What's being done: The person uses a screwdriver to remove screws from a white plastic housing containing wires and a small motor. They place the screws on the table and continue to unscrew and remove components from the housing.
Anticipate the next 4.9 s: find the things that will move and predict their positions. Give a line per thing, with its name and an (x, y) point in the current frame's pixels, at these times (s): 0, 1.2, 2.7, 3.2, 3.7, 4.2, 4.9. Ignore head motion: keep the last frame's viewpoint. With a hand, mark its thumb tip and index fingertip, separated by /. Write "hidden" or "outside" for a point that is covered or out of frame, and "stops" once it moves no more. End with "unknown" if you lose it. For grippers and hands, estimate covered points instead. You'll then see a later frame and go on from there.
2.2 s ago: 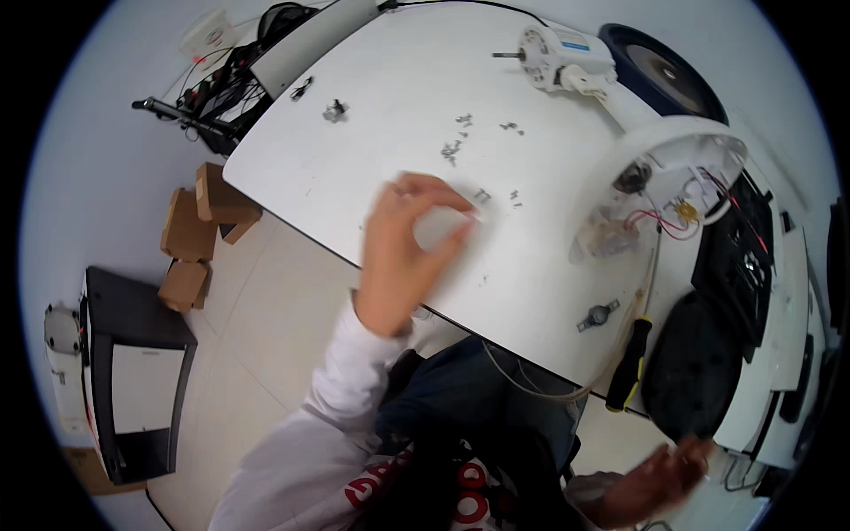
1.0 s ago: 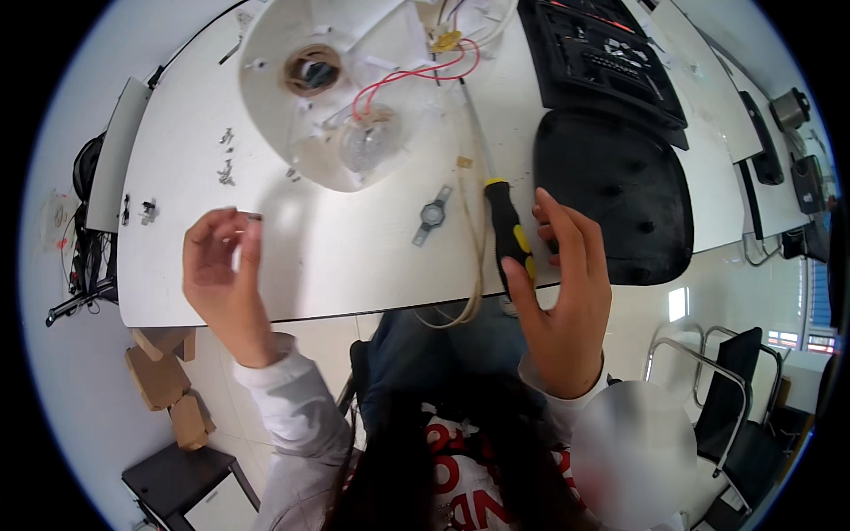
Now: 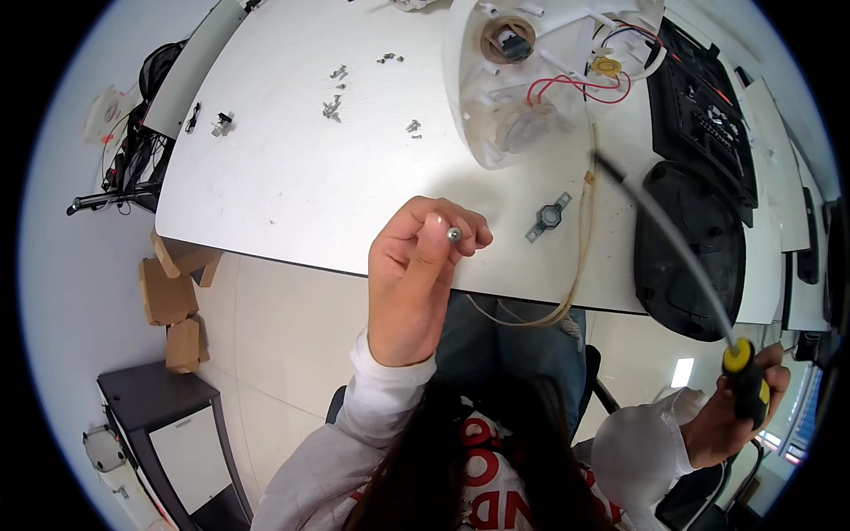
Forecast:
black and yellow screwdriver: (728, 335) (617, 341) (606, 268) (600, 266) (581, 290) (594, 290) (601, 282)
small silver screw: (454, 235) (456, 253) (485, 120) (486, 119) (496, 118) (498, 120) (484, 126)
white plastic housing with wires: (547, 64) (547, 64) (566, 49) (557, 47) stops
left hand: (430, 222)/(462, 234) (455, 239)/(449, 246) (479, 125)/(442, 84) (479, 120)/(466, 98) (485, 122)/(468, 98) stops
right hand: (738, 423)/(766, 364) (708, 409)/(691, 351) (621, 344)/(661, 312) (615, 343)/(654, 313) (592, 390)/(641, 358) (606, 371)/(666, 333) (611, 366)/(656, 335)

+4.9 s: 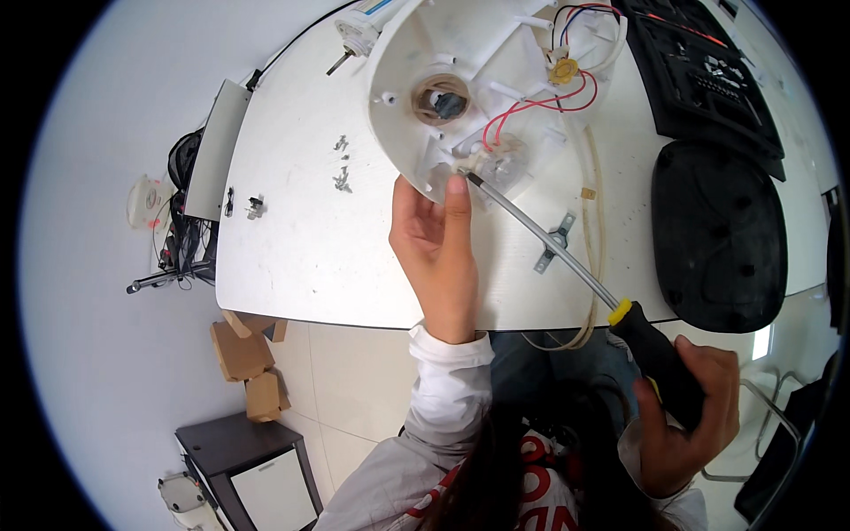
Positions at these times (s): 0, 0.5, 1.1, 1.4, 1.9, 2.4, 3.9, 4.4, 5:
black and yellow screwdriver: (611, 301) (622, 295) (656, 282) (652, 286) (662, 287) (650, 296) (650, 293) (657, 278) (639, 289)
small silver screw: (464, 173) (458, 173) (483, 168) (475, 173) (477, 173) (464, 174) stops
left hand: (463, 175)/(441, 148) (465, 177)/(442, 146) (484, 186)/(454, 144) (488, 192)/(457, 142) (493, 197)/(460, 141) (499, 202)/(456, 142) (494, 201)/(456, 148) (494, 202)/(450, 148) (497, 201)/(459, 154)
right hand: (638, 384)/(678, 348) (645, 371)/(685, 346) (687, 364)/(710, 336) (648, 414)/(686, 346) (660, 392)/(691, 339) (679, 355)/(665, 352) (655, 367)/(678, 329) (677, 343)/(697, 294) (648, 353)/(675, 287)

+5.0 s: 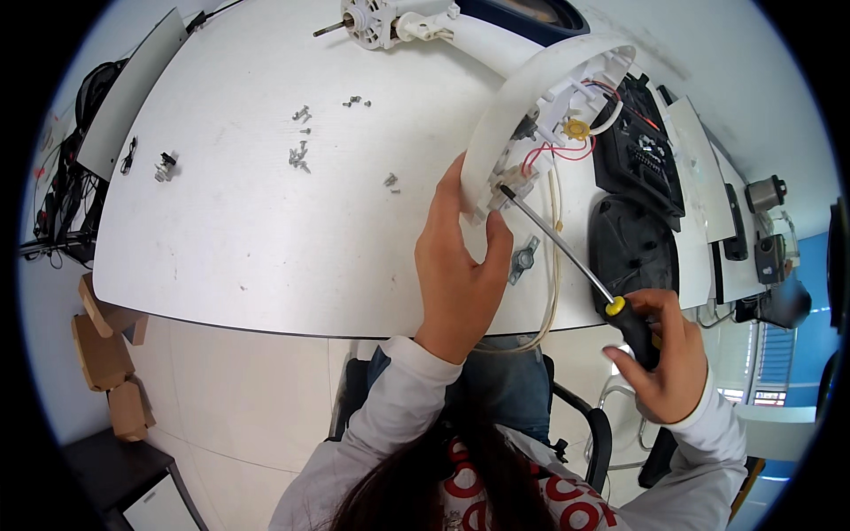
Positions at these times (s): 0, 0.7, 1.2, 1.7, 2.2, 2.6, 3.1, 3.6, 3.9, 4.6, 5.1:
black and yellow screwdriver: (608, 297) (611, 303) (607, 299) (596, 301) (581, 316) (562, 318) (544, 329) (533, 333) (572, 342) (547, 340) (545, 353)
small silver screw: hidden hidden hidden hidden hidden hidden hidden hidden (376, 176) (445, 263) (445, 315)
left hand: (491, 217)/(464, 164) (493, 219)/(458, 160) (493, 219)/(458, 160) (493, 217)/(457, 157) (488, 212)/(456, 160) (347, 174)/(345, 149) (360, 179)/(357, 163) (350, 177)/(346, 160) (370, 177)/(364, 162) (440, 276)/(447, 249) (446, 334)/(444, 311)
right hand: (620, 340)/(635, 296) (623, 348)/(617, 322) (624, 347)/(619, 312) (609, 340)/(594, 309) (616, 335)/(561, 337) (599, 353)/(539, 318) (578, 392)/(530, 317) (562, 405)/(524, 325) (615, 395)/(549, 339) (564, 368)/(575, 332) (567, 373)/(571, 342)

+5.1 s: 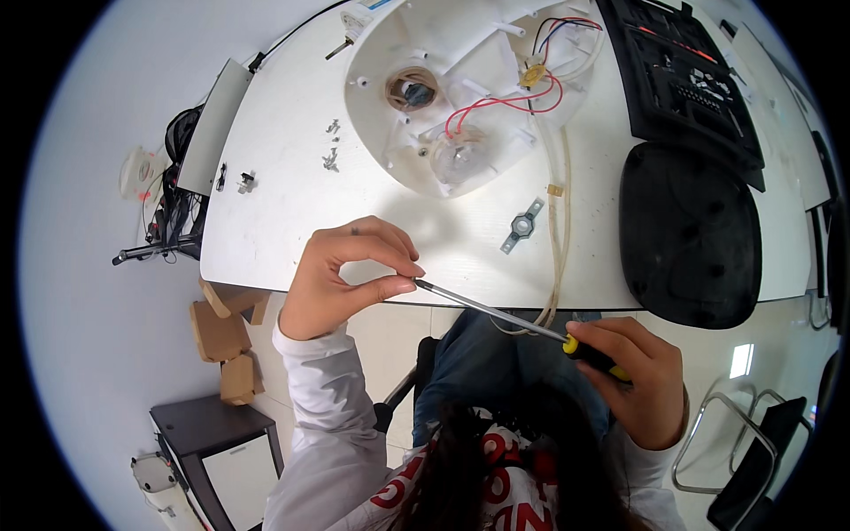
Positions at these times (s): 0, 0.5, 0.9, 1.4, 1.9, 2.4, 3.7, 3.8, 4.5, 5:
black and yellow screwdriver: (550, 335) (553, 332) (564, 340) (599, 290) (563, 279) (563, 279) (571, 268) (570, 268) (579, 267) (576, 265)
small silver screw: (413, 280) (426, 275) (430, 270) (527, 149) (489, 154) (486, 153) (493, 152) (492, 153) (496, 153) (498, 147)
left hand: (415, 298)/(411, 276) (427, 290)/(421, 272) (434, 277)/(428, 269) (395, 201)/(368, 205) (452, 180)/(367, 140) (465, 171)/(416, 137) stops
right hand: (583, 364)/(576, 325) (587, 363)/(577, 321) (587, 378)/(598, 324) (603, 357)/(621, 303) (579, 343)/(593, 288) (579, 343)/(593, 286) (586, 336)/(616, 297) (584, 338)/(614, 298) (602, 336)/(630, 293) (598, 347)/(630, 301)

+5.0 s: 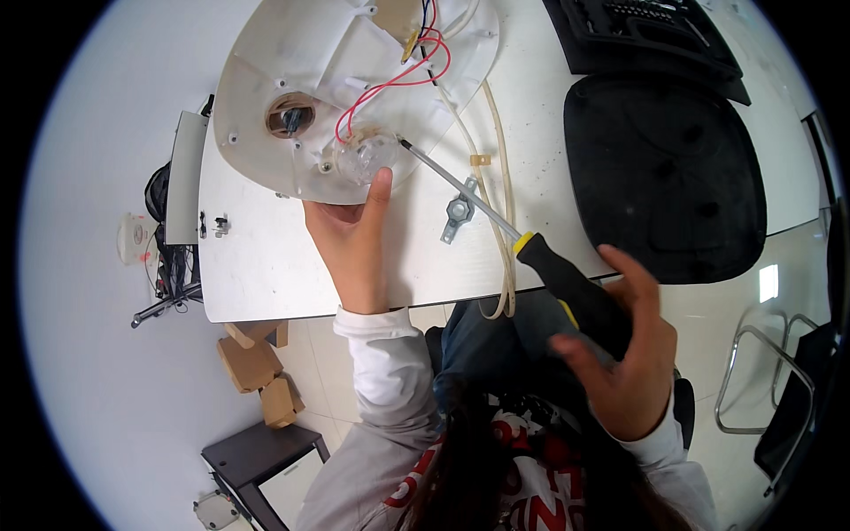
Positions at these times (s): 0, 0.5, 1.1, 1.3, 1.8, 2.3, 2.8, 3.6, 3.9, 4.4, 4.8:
black and yellow screwdriver: (522, 242) (521, 238) (520, 241) (506, 249) (495, 257) (505, 249) (512, 249) (509, 250) (503, 250) (506, 246) (497, 260)
left hand: (389, 171)/(333, 147) (386, 172)/(332, 148) (385, 173)/(333, 151) (382, 174)/(331, 152) (379, 175)/(332, 155) stops
right hand: (566, 329)/(595, 270) (568, 322)/(605, 284) (564, 320)/(604, 283) (556, 335)/(580, 302) (556, 325)/(549, 316) (552, 335)/(581, 281) (597, 285)/(537, 329) (574, 280)/(533, 327) (550, 332)/(562, 303) (557, 266)/(545, 315) (512, 349)/(524, 341)

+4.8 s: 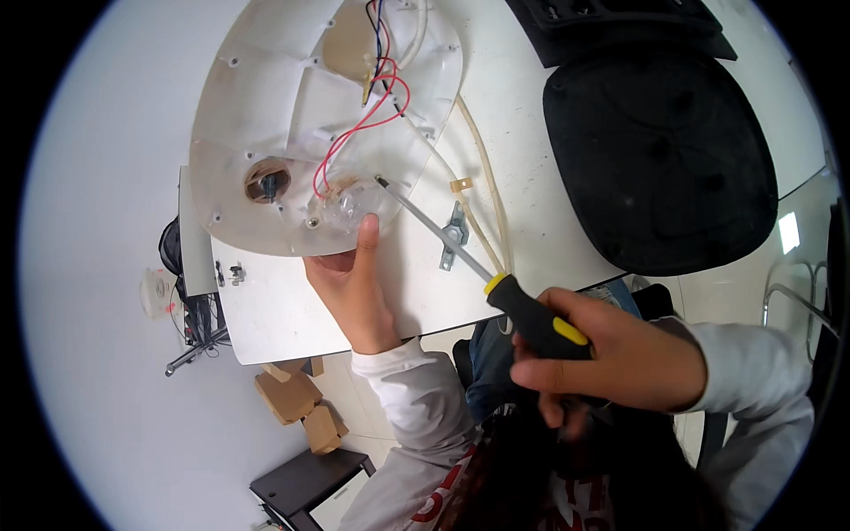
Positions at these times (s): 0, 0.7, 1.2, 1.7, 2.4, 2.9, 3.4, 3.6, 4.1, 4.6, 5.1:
black and yellow screwdriver: (494, 283) (512, 283) (504, 279) (503, 277) (503, 275) (503, 278) (504, 277) (499, 276) (500, 277) (496, 268) (491, 272)
right hand: (515, 375)/(533, 359) (548, 362)/(575, 351) (544, 351)/(561, 340) (541, 349)/(558, 338) (541, 349)/(561, 336) (542, 354)/(554, 337) (540, 352)/(567, 340) (537, 353)/(565, 339) (535, 351)/(566, 341) (534, 349)/(537, 320) (545, 274)/(497, 325)

